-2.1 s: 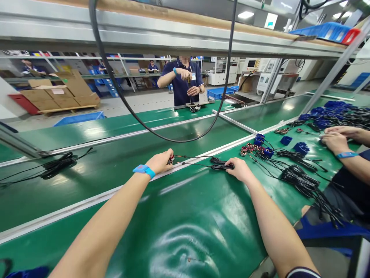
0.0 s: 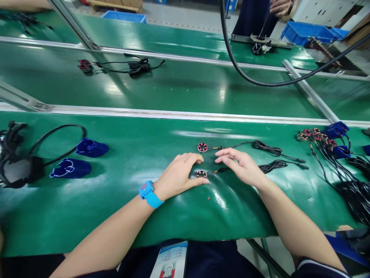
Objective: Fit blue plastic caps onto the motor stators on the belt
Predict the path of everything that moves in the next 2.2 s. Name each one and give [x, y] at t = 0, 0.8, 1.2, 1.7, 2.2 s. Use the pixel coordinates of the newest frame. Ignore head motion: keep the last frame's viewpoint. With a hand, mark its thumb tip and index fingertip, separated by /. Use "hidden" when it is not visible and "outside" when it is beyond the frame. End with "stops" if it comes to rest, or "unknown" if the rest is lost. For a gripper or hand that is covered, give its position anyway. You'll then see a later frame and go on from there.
motor stator with black cable: [202, 148] [197, 158] [200, 159] stops
left hand: [207, 180]/[202, 162] [200, 161]/[199, 155] [204, 165]/[201, 160] [199, 186]/[200, 177] [199, 178]/[201, 175]
right hand: [222, 158]/[216, 155] [209, 163]/[204, 156] [210, 155]/[203, 151] [218, 151]/[215, 148] [251, 136]/[258, 145]

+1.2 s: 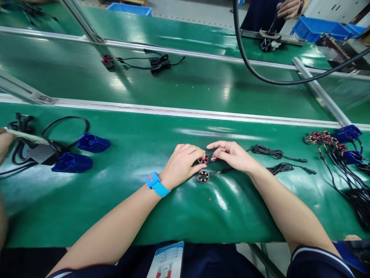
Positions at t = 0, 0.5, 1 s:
left hand: [206, 166]/[204, 161] [201, 187]/[202, 178] [202, 179]/[203, 176]
right hand: [214, 155]/[207, 151] [222, 152]/[218, 149] [256, 138]/[263, 147]

